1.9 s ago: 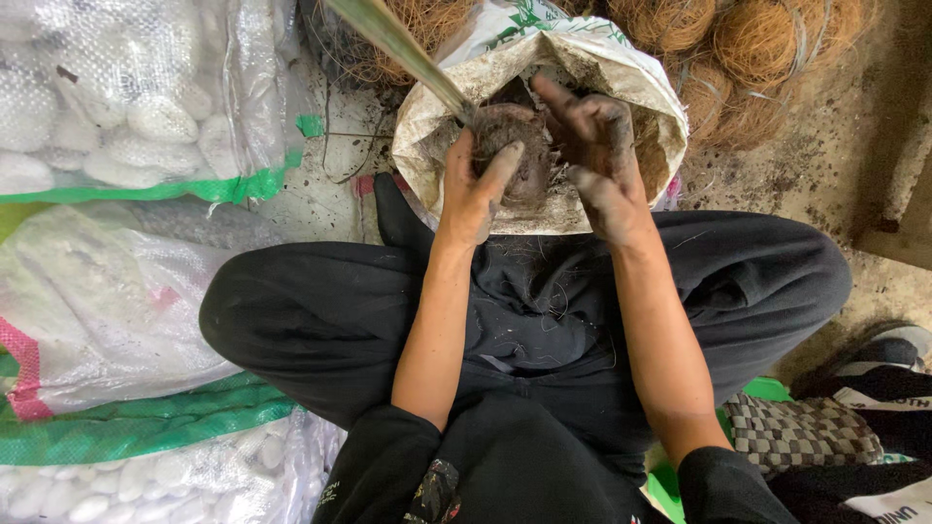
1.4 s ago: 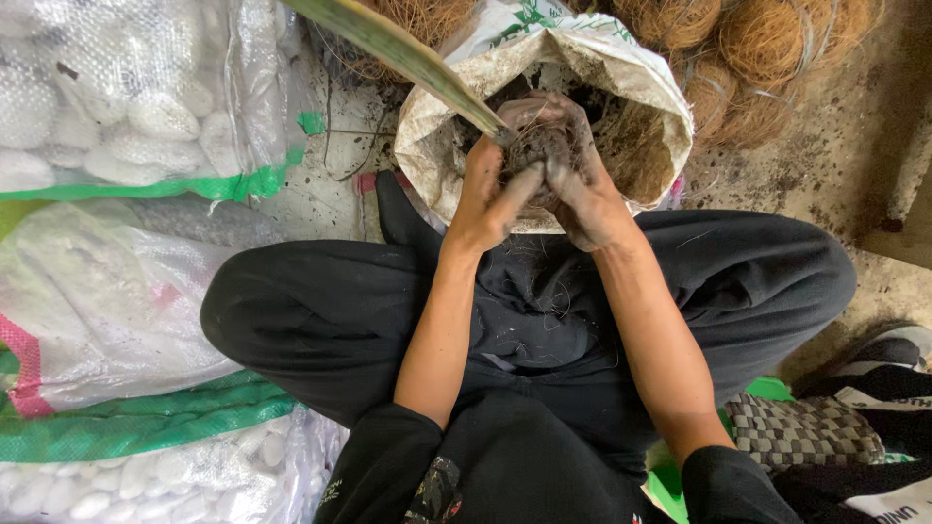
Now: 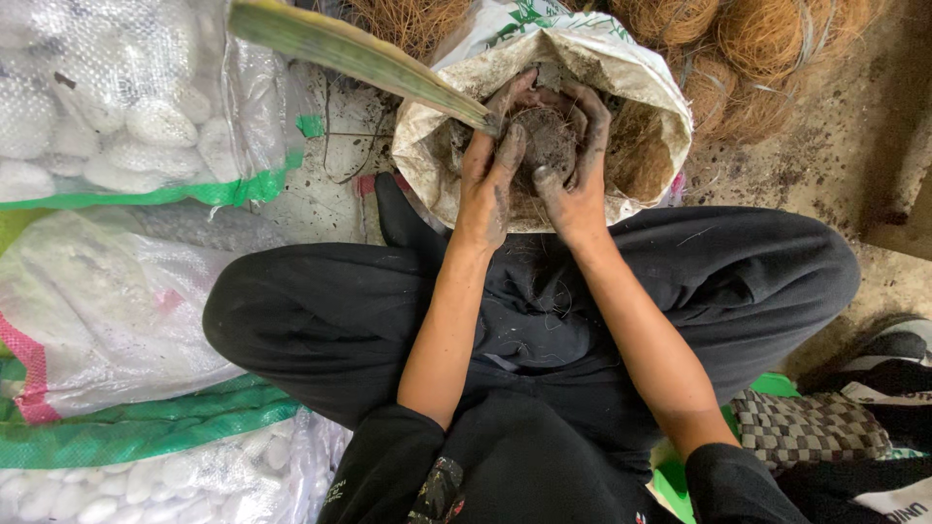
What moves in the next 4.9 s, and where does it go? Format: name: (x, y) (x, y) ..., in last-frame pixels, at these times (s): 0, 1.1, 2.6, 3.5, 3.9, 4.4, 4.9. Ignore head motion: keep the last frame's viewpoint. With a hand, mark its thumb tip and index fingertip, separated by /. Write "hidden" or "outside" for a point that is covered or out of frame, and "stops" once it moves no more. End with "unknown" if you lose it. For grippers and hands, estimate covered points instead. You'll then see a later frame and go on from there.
soil ball with snake plant leaf: (539, 140) (540, 153) (530, 173) (538, 144) (537, 146) (526, 171) (536, 179)
left hand: (512, 139)/(516, 93) (522, 152)/(529, 117) (523, 164)/(527, 130) (505, 145)/(526, 100) (510, 142)/(523, 102) (512, 136)/(529, 117) (530, 149)/(549, 137)
right hand: (529, 167)/(577, 80) (553, 166)/(562, 113) (545, 159)/(535, 114) (525, 169)/(550, 102) (525, 173)/(552, 98) (553, 173)/(531, 137) (552, 152)/(557, 96)

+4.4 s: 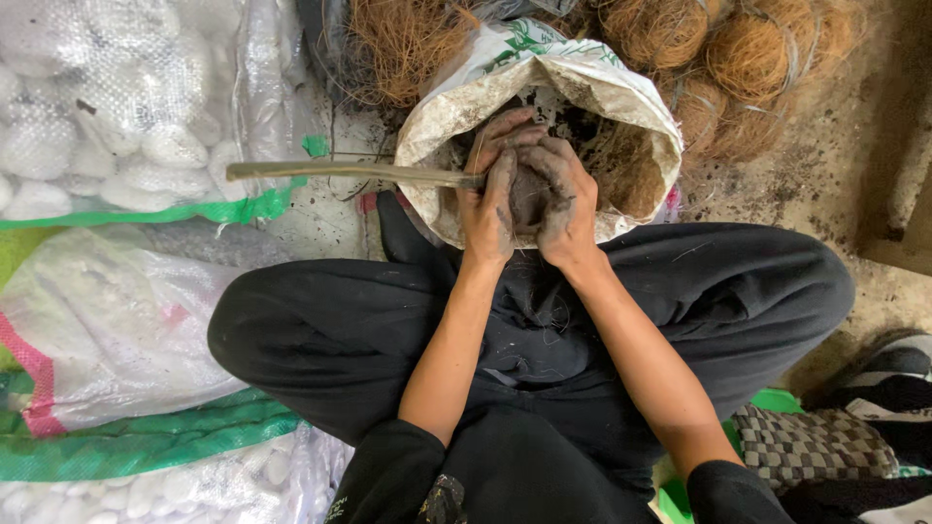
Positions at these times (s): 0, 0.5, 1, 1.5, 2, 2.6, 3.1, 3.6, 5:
soil ball with snake plant leaf: (524, 189) (535, 197) (550, 203) (549, 202) (554, 208) (561, 207) (543, 204) (549, 218) (527, 204)
left hand: (511, 155)/(527, 137) (528, 168)/(547, 156) (545, 181)/(570, 174) (544, 181)/(507, 124) (563, 182)/(575, 181) (542, 192)/(486, 110) (540, 177)/(555, 176) (530, 194)/(468, 105) (492, 156)/(513, 127)
right hand: (550, 191)/(529, 156) (550, 171)/(554, 117) (625, 162)/(556, 100) (562, 190)/(541, 167) (636, 174)/(593, 98) (559, 204)/(543, 175) (598, 196)/(559, 118) (546, 206)/(532, 189) (546, 205)/(518, 180)

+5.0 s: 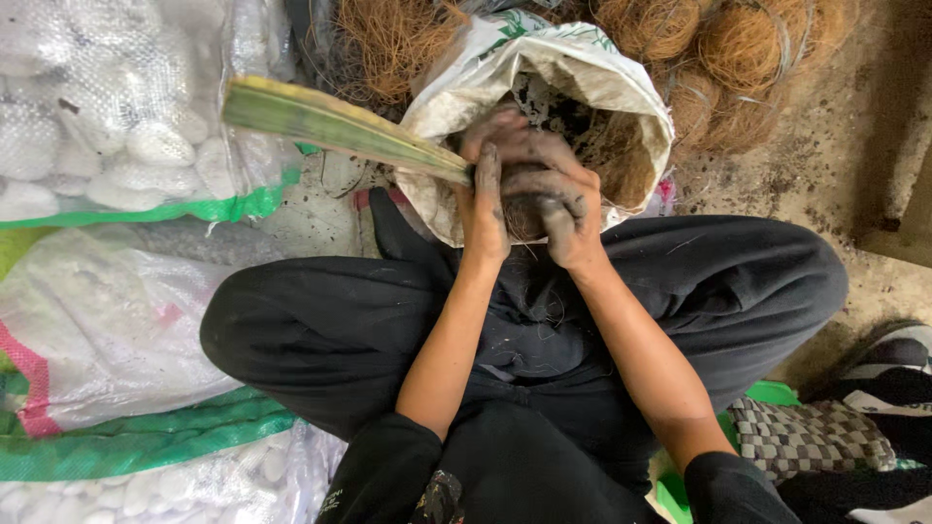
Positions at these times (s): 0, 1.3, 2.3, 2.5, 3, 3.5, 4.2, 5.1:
soil ball with snake plant leaf: (521, 198) (517, 186) (529, 196) (542, 178) (535, 190) (549, 202) stops
left hand: (485, 150)/(506, 120) (464, 181)/(501, 128) (526, 177)/(538, 161) (569, 172)/(531, 113) (519, 155)/(547, 138) (543, 168)/(496, 120) (533, 170)/(557, 156) (534, 170)/(559, 165)
right hand: (539, 198)/(512, 174) (510, 208)/(519, 144) (537, 159)/(528, 110) (564, 149)/(533, 132) (544, 187)/(539, 165) (553, 178)/(531, 156) (608, 185)/(567, 112) (629, 178)/(563, 101)

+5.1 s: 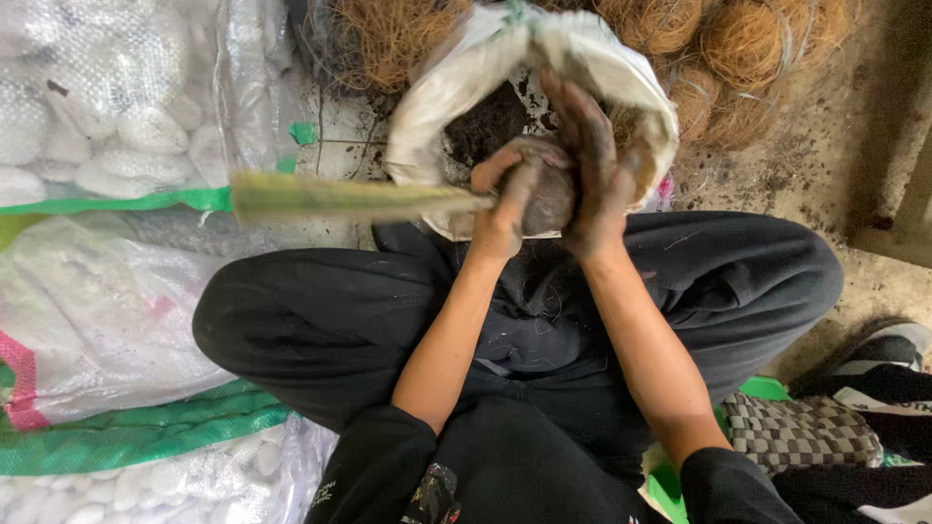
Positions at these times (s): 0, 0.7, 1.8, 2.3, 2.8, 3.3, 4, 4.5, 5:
soil ball with snake plant leaf: (542, 194) (542, 182) (503, 187) (544, 203) (555, 204) (538, 199) (526, 192) (548, 201) (534, 183)
left hand: (534, 164)/(558, 160) (524, 153)/(533, 118) (467, 135)/(494, 123) (553, 174)/(568, 168) (541, 176)/(490, 110) (542, 173)/(562, 170) (499, 146)/(528, 117) (534, 183)/(515, 106) (507, 153)/(520, 130)
right hand: (629, 173)/(563, 95) (548, 181)/(531, 151) (506, 192)/(495, 142) (608, 145)/(554, 87) (557, 185)/(543, 168) (599, 177)/(566, 96) (530, 204)/(526, 153) (600, 167)/(528, 120) (571, 203)/(543, 125)

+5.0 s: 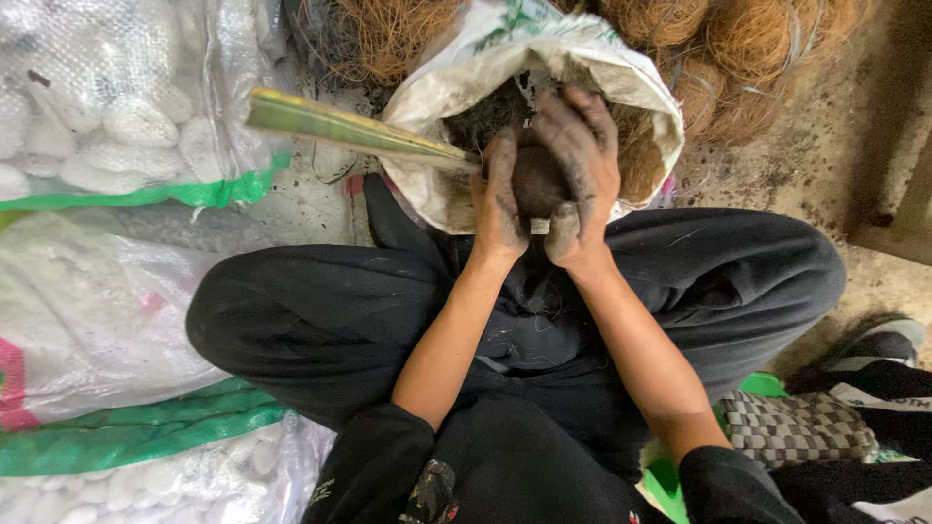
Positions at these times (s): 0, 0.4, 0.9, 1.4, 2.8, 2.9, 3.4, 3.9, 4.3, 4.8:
soil ball with snake plant leaf: (534, 178) (551, 191) (532, 180) (545, 189) (539, 203) (544, 208) (542, 201) (549, 203) (537, 189) (540, 210)
left hand: (506, 147)/(519, 124) (540, 168)/(547, 127) (493, 140)/(523, 114) (533, 156)/(562, 152) (529, 161)/(476, 99) (523, 175)/(486, 109) (542, 175)/(561, 173) (535, 171)/(472, 102) (524, 155)/(545, 163) (511, 171)/(468, 98)
right hand: (573, 199)/(544, 119) (595, 145)/(548, 96) (557, 180)/(541, 133) (637, 140)/(572, 78) (540, 181)/(522, 160) (536, 194)/(527, 170) (612, 159)/(567, 88) (549, 176)/(533, 167) (594, 189)/(542, 125) (555, 199)/(533, 197)

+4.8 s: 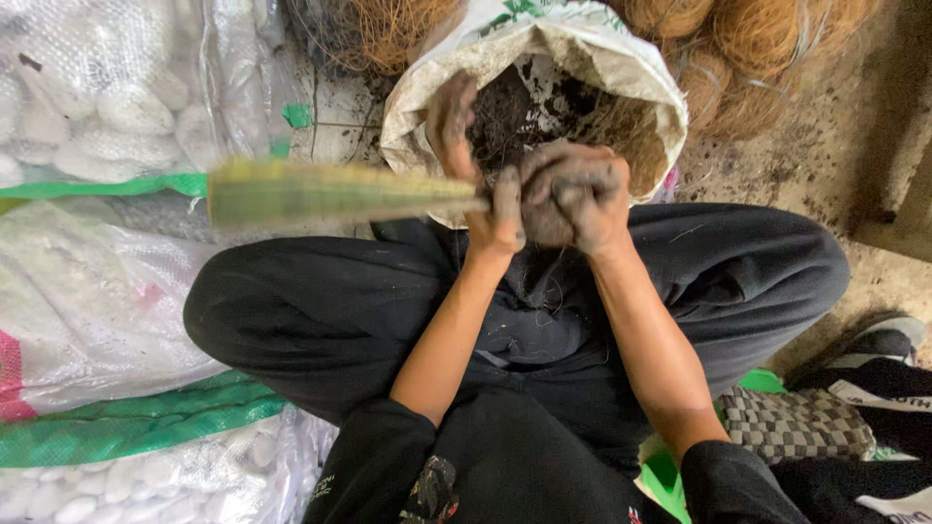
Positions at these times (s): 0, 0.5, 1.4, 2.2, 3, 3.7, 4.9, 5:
soil ball with snake plant leaf: (542, 204) (539, 199) (537, 201) (534, 186) (532, 185) (549, 189) (515, 194) (531, 193)
left hand: (513, 164)/(470, 89) (513, 157)/(548, 166) (512, 155)/(531, 176) (509, 141)/(532, 144) (518, 153)/(536, 131) (533, 152)/(503, 95) (482, 144)/(518, 132) (517, 151)/(549, 161)
right hand: (557, 192)/(534, 190) (609, 198)/(584, 88) (615, 201)/(580, 106) (563, 206)/(550, 109) (545, 206)/(523, 139) (549, 157)/(540, 156) (507, 197)/(504, 136) (577, 146)/(575, 84)

